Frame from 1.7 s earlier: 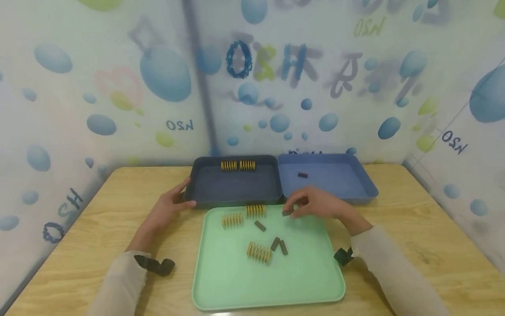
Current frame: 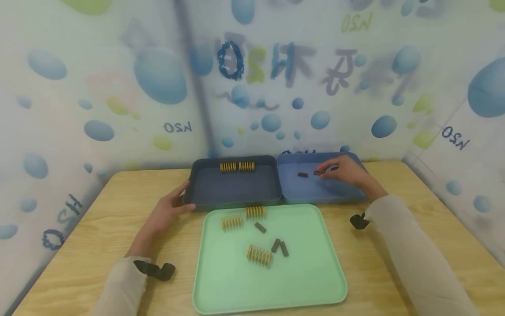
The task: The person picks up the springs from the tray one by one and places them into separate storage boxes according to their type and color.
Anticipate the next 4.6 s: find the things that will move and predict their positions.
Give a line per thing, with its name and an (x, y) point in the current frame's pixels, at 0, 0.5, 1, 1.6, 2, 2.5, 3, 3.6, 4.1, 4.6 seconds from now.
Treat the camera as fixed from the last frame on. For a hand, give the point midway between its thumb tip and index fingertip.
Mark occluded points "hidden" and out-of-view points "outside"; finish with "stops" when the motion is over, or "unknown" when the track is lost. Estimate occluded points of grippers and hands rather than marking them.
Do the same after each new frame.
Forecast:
small dark brown spring: (319, 173) (316, 175) (314, 175) (312, 174) (310, 170) (307, 163) stops
right hand: (314, 175) (312, 176) (309, 176) (311, 171) (305, 172) (288, 198) (280, 235) (280, 245) (283, 248) (283, 249)

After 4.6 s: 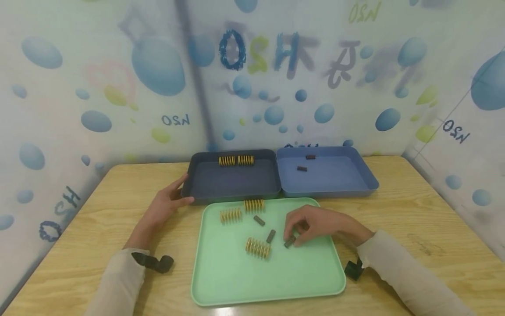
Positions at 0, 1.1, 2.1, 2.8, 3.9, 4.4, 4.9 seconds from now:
small dark brown spring: (290, 241) (291, 235) (267, 195) (252, 184) (280, 160) (285, 162) (286, 167)
right hand: (287, 243) (288, 238) (264, 196) (245, 185) (275, 161) (283, 164) (282, 168)

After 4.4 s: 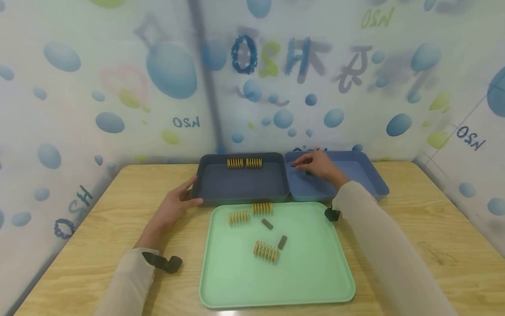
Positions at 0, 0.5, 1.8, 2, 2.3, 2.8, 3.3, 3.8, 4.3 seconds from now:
right hand: (291, 167) (291, 171) (293, 171) (291, 170) (293, 177) (286, 208) (280, 237) (279, 242) (278, 244)

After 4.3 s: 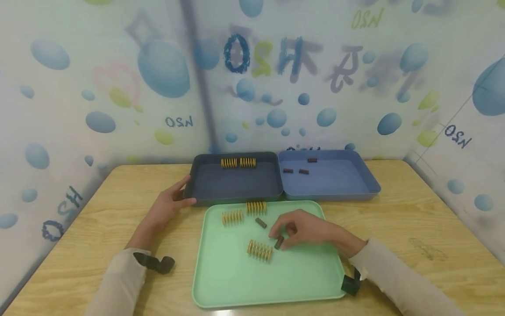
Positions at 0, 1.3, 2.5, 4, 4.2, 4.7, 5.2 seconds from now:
small dark brown spring: (279, 242) (280, 242) (290, 218) (320, 174) (322, 173) (324, 172) (318, 169)
right hand: (272, 243) (275, 246) (286, 221) (314, 176) (315, 175) (317, 174) (312, 172)

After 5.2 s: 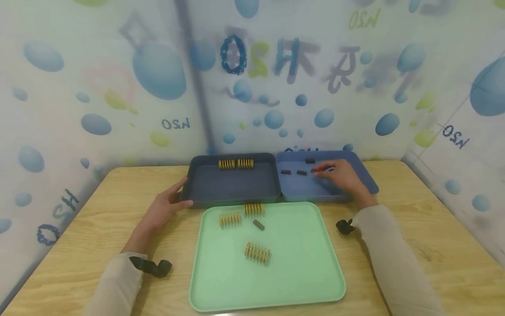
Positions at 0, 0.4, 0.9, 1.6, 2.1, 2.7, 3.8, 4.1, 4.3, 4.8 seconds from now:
small dark brown spring: (316, 170) (316, 173) (316, 174) (317, 174) (318, 172) (318, 172) hidden hidden (324, 162) (324, 162)
right hand: (310, 173) (308, 174) (310, 175) (310, 175) (311, 174) (311, 174) (303, 168) (291, 169) (281, 176) (255, 206)

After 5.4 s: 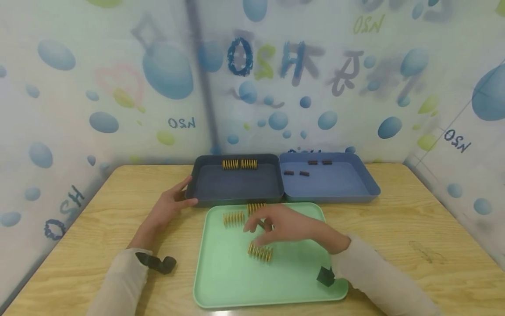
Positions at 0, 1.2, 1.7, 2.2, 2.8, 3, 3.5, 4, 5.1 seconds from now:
large yellow spring: (260, 252) (259, 253) (258, 249) (254, 241) (252, 215) (253, 209) (255, 190) (255, 182) (250, 178)
right hand: (247, 239) (252, 255) (252, 254) (249, 244) (245, 219) (245, 213) (250, 194) (249, 185) (243, 180)

